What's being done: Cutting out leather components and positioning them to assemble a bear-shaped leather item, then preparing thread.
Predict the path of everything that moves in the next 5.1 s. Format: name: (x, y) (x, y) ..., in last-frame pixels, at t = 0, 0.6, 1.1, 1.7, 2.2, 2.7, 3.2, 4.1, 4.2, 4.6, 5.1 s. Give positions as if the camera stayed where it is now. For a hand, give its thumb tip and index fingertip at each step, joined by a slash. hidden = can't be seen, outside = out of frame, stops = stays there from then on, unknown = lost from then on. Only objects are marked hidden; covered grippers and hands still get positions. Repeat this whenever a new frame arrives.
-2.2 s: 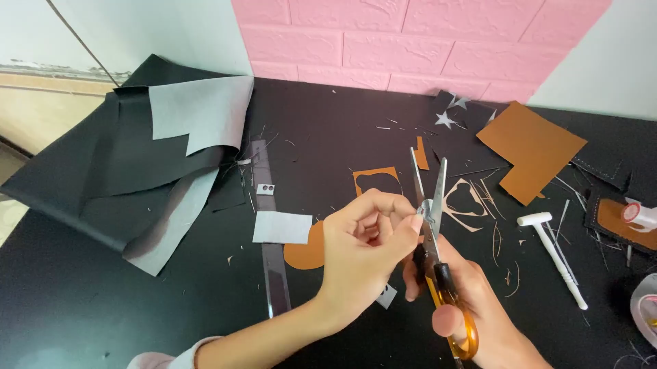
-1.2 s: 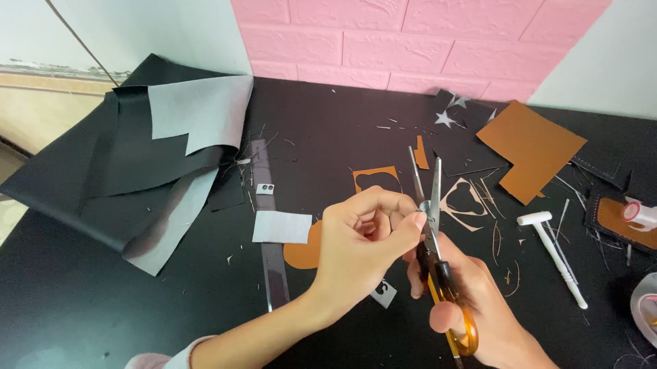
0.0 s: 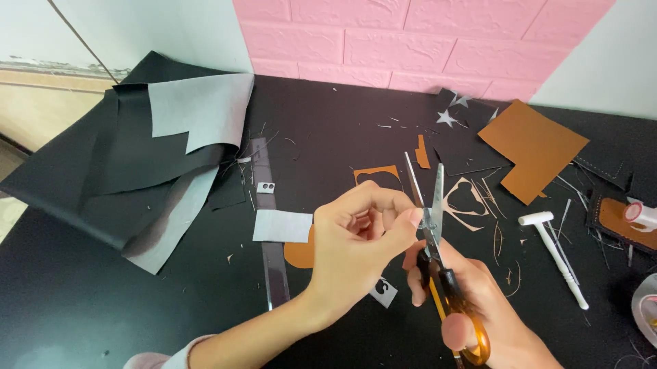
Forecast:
scissors with amber handles: (435, 254) (435, 255) (436, 253) (441, 254) (441, 255) (446, 255) (444, 255) (448, 254) (449, 254) (449, 262) (454, 262)
small black leather piece with grey backing: (425, 217) (425, 216) (425, 215) (432, 223) (433, 223) (439, 224) (440, 225) (438, 225) (442, 225) (447, 232) (451, 229)
left hand: (417, 212)/(411, 222) (413, 210)/(410, 219) (415, 211)/(411, 222) (421, 218)/(418, 226) (421, 221)/(416, 230) (432, 226)/(418, 241) (432, 233)/(421, 243) (426, 228)/(421, 242) (429, 228)/(426, 237) (435, 234)/(429, 246) (436, 232)/(429, 253)
right hand: (470, 317)/(406, 279) (469, 319)/(411, 284) (462, 316)/(409, 279) (467, 317)/(398, 269) (444, 309)/(404, 266) (481, 323)/(398, 255) (461, 310)/(401, 227) (430, 268)/(415, 274) (453, 301)/(414, 276) (447, 261)/(406, 282) (507, 330)/(412, 293)

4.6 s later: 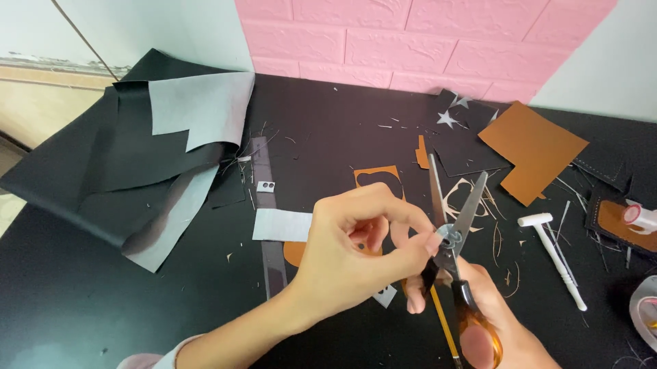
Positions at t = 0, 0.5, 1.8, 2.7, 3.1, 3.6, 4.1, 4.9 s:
small black leather piece with grey backing: (447, 233) (450, 230) (443, 226) (437, 231) (435, 232) (441, 235) (433, 235) (428, 231)
left hand: (435, 234)/(428, 246) (436, 232)/(428, 253) (428, 223)/(426, 238) (424, 225)/(416, 238) (423, 227)/(413, 238) (428, 230)/(419, 243) (424, 226)/(414, 236) (419, 223)/(405, 235)
right hand: (446, 262)/(404, 282) (505, 330)/(411, 293) (466, 326)/(411, 274) (460, 329)/(413, 281) (468, 340)/(416, 286) (468, 334)/(409, 261) (461, 333)/(415, 284) (462, 333)/(415, 280)

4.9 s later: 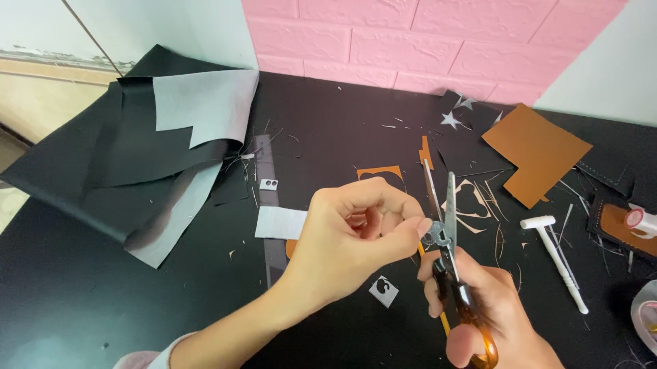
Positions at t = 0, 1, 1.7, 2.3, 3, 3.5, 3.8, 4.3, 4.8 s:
scissors with amber handles: (450, 262) (550, 216) (466, 245) (444, 257) (444, 263) (446, 265) stops
small black leather piece with grey backing: (434, 232) (455, 239) (442, 224) (431, 227) (438, 234) (442, 235) (442, 236) (443, 237) (436, 229)
left hand: (425, 224)/(411, 236) (445, 232)/(445, 241) (432, 215)/(428, 226) (425, 220)/(413, 232) (432, 230)/(411, 243) (437, 231)/(420, 245) (435, 230)/(421, 244) (435, 225)/(423, 239) (430, 218)/(417, 233)
right hand: (467, 334)/(418, 281) (461, 252)/(491, 225) (472, 290)/(430, 274) (475, 335)/(420, 283) (479, 337)/(410, 285) (437, 305)/(414, 283) (477, 334)/(415, 291) (479, 341)/(422, 289) (471, 341)/(426, 291)

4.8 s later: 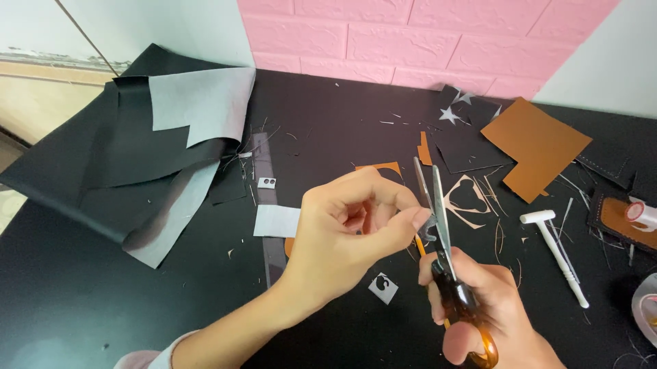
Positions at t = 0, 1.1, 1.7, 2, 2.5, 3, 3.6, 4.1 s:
scissors with amber handles: (445, 261) (569, 225) (458, 252) (442, 258) (441, 257) (476, 245) (570, 216) (555, 205)
small black leather piece with grey backing: (428, 224) (456, 252) (430, 211) (426, 214) (427, 214) (433, 210) (458, 247) (455, 230)
left hand: (422, 214)/(409, 228) (457, 256)/(439, 245) (427, 218)/(424, 221) (424, 221)/(416, 229) (425, 223)/(417, 230) (428, 218)/(425, 223) (450, 256)/(449, 260) (446, 228)/(441, 232)
right hand: (463, 336)/(421, 287) (470, 255)/(501, 228) (442, 275)/(421, 273) (474, 330)/(412, 288) (463, 329)/(414, 282) (474, 303)/(436, 265) (467, 255)/(504, 227) (470, 247)/(493, 220)

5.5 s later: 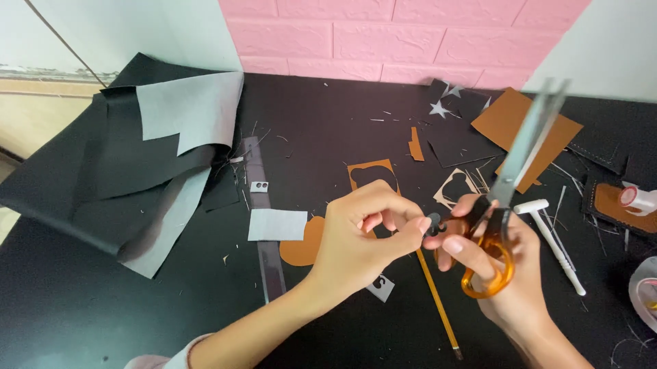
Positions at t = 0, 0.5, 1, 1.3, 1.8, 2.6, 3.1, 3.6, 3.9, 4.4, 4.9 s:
scissors with amber handles: (502, 193) (524, 199) (433, 240) (431, 242) (435, 243) (436, 245) (435, 245) (438, 243) (433, 245) stops
small black leather piece with grey backing: (433, 222) (440, 230) (421, 210) (420, 210) (424, 215) (421, 215) (418, 214) (419, 205) (412, 206) (408, 204) (407, 205)
left hand: (425, 223)/(418, 233) (431, 229)/(432, 235) (410, 207)/(395, 226) (408, 208)/(387, 231) (414, 215)/(407, 229) (416, 217)/(392, 237) (409, 212)/(399, 226) (413, 213)/(407, 224) (408, 213)/(397, 228) (401, 207)/(389, 223) (398, 206)/(381, 221)
right hand: (445, 239)/(454, 214) (450, 237)/(466, 217) (475, 315)/(413, 275) (472, 325)/(412, 272) (459, 316)/(396, 243) (456, 322)/(410, 244) (450, 318)/(413, 270) (450, 313)/(413, 266) (443, 315)/(413, 269) (443, 317)/(416, 277) (436, 315)/(416, 278)

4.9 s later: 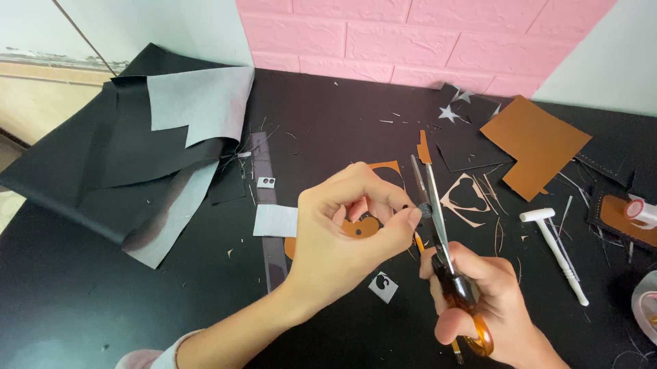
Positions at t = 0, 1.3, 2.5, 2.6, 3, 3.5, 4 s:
scissors with amber handles: (443, 255) (449, 252) (535, 216) (560, 217) (564, 217) (524, 205) (448, 246)
small black leather piece with grey backing: (423, 211) (433, 212) (448, 222) (452, 227) (456, 239) (446, 226) (436, 212)
left hand: (414, 212)/(396, 227) (420, 214)/(400, 233) (437, 225)/(431, 230) (441, 232)/(436, 235) (454, 245)/(450, 238) (440, 229)/(436, 233) (428, 213)/(421, 225)
right hand: (447, 324)/(425, 284) (464, 323)/(422, 282) (464, 253)/(476, 227) (459, 253)/(489, 219) (465, 246)/(496, 221) (483, 244)/(474, 218) (475, 315)/(423, 278)

